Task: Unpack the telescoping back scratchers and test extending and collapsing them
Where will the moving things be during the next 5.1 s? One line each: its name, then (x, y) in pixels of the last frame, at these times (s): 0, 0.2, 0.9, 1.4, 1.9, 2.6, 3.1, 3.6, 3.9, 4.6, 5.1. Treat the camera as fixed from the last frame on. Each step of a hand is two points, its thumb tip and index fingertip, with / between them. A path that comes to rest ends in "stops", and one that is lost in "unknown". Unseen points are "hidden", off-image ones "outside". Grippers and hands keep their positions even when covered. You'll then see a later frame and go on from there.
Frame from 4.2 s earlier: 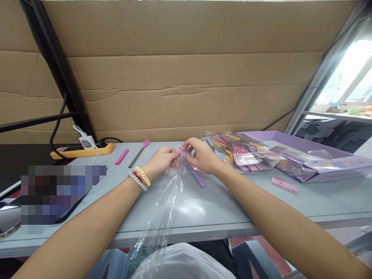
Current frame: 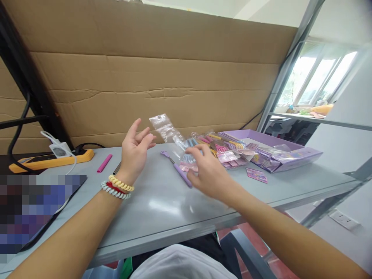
purple telescoping back scratcher: (177, 167) (177, 167) (177, 167) (177, 168) (172, 150) (185, 144) (186, 138) (201, 130) (184, 123) (179, 123) (186, 125)
purple handle grip: (184, 177) (184, 177) (184, 177) (185, 177) (171, 177) (172, 155) (174, 152) (176, 154) (167, 150) (174, 148) (177, 150)
clear plastic sleeve: (173, 137) (211, 113) (254, 142) hidden hidden hidden hidden hidden hidden hidden hidden
left hand: (152, 135)/(142, 120) (162, 144)/(154, 126) (168, 160)/(169, 154) (161, 167)/(165, 165) (175, 163)/(173, 163) (174, 155)/(178, 158) (178, 150)/(179, 154) (179, 153)/(176, 162) (168, 147)/(168, 155) (181, 149)/(169, 153) (183, 151)/(176, 152)
right hand: (192, 170)/(184, 153) (219, 134)/(218, 126) (250, 140)/(255, 144) (172, 164)/(182, 167) (166, 154)/(172, 160) (171, 146)/(174, 152) (178, 142)/(177, 144) (208, 114)/(208, 123) (179, 125)/(172, 130) (175, 124)/(173, 126) (179, 127)/(179, 127)

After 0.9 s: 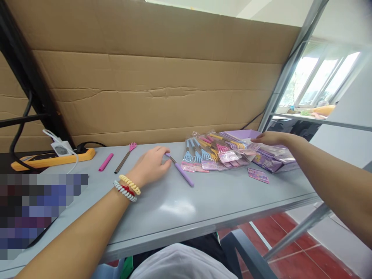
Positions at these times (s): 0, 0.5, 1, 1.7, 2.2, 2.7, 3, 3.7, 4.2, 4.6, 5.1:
purple telescoping back scratcher: (179, 168) (179, 167) (174, 149) (187, 143) (188, 137) (203, 129) (186, 122) (182, 123) (188, 124) (194, 123) (197, 121)
purple handle grip: (185, 175) (186, 177) (171, 177) (172, 154) (173, 151) (177, 154) (166, 149) (171, 147) (173, 148) (176, 147) (179, 147)
left hand: (169, 160)/(170, 154) (162, 166)/(166, 164) (176, 163)/(174, 162) (176, 155)/(179, 157) (180, 149)/(181, 154) (181, 152)/(177, 161) (170, 147)/(169, 154) (183, 148)/(170, 153) (185, 150)/(178, 152) (186, 150)/(177, 155) (191, 149)/(176, 157)
right hand: (252, 141)/(256, 144) (174, 164)/(183, 166) (168, 154)/(173, 160) (173, 145)/(176, 151) (180, 142)/(179, 144) (211, 114)/(210, 122) (181, 124)/(174, 129) (176, 124)/(174, 125) (180, 127)/(181, 126) (188, 124)/(187, 125) (193, 119)/(190, 122)

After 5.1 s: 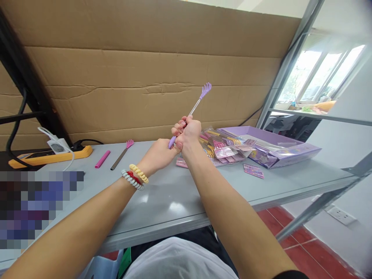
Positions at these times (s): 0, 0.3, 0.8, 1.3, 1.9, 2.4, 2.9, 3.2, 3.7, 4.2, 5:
purple telescoping back scratcher: (189, 116) (188, 112) (191, 114) (200, 119) (207, 111) (189, 133) (191, 133) (197, 132) (194, 132) (192, 133) (174, 140)
purple handle grip: (172, 143) (172, 144) (173, 144) (174, 146) (153, 150) (153, 154) (141, 148) (135, 145) (107, 152) (103, 155) (96, 160)
left hand: (185, 145)/(170, 154) (188, 146)/(175, 152) (188, 155)/(173, 155) (194, 153)/(175, 162) (156, 153)/(154, 157) (156, 155)/(152, 156) (151, 162)/(149, 158) (135, 152)/(131, 151) (113, 150)/(100, 153) (113, 146)/(105, 150) (152, 151)/(142, 159)
right hand: (189, 115)/(185, 118) (188, 112)/(184, 116) (193, 114)/(188, 117) (201, 119)/(200, 119) (211, 102)/(207, 113) (194, 120)/(190, 134) (183, 125)/(183, 136) (179, 134)/(182, 134) (177, 132)/(180, 138) (178, 129)/(179, 137) (204, 120)/(203, 124)

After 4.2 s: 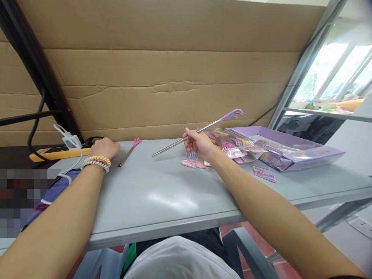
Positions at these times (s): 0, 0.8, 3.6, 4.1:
purple telescoping back scratcher: (199, 133) (180, 139) (115, 143) (107, 154)
purple handle grip: (111, 152) (104, 157) hidden hidden
pink telescoping back scratcher: (130, 153) (130, 153) (112, 143) (103, 155)
left hand: (121, 144)/(113, 147) (158, 149)/(148, 157) (116, 149)/(111, 148) (155, 155)/(152, 154)
right hand: (184, 128)/(185, 137) (212, 119)/(211, 123) (204, 128)/(208, 136) (205, 145)/(208, 144)

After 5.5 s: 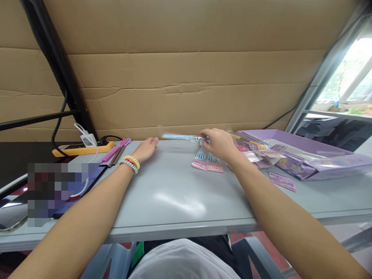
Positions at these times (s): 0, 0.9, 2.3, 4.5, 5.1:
blue telescoping back scratcher: (192, 138) (174, 184) (165, 188) (160, 179) (160, 179)
clear plastic sleeve: (186, 137) (168, 194) (158, 194) (153, 186) (153, 187)
purple label card: hidden (175, 151) (190, 150) (280, 178) (281, 181)
left hand: (156, 138)/(157, 143) (175, 157)/(177, 153) (181, 162)/(184, 154) (164, 144)/(162, 148) (163, 151)/(160, 155)
right hand: (206, 141)/(200, 136) (181, 169)/(172, 174) (193, 145)/(194, 148) (280, 175)/(290, 171) (236, 165)/(241, 162)

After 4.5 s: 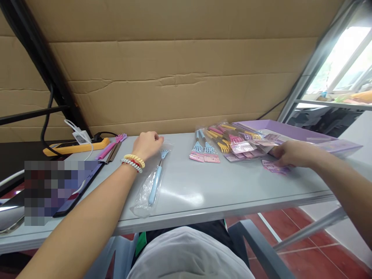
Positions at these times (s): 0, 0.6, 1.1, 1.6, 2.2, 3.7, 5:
blue telescoping back scratcher: (159, 172) (159, 172) (159, 172) (160, 165) (160, 141) (152, 131) (163, 131)
clear plastic sleeve: (152, 180) (152, 180) (154, 182) (156, 168) (162, 135) (145, 127) (147, 126)
left hand: (161, 138)/(159, 142) (161, 144)/(158, 149) (170, 166)/(154, 166) (171, 157)/(163, 157) (169, 136)/(161, 139) (150, 121)/(144, 125) (146, 120)/(143, 123)
right hand: (273, 162)/(282, 159) (232, 155)/(237, 152) (179, 152)/(180, 151) (186, 141)/(182, 139) (188, 128)/(187, 129) (177, 142)/(176, 141) (180, 142)/(183, 143)

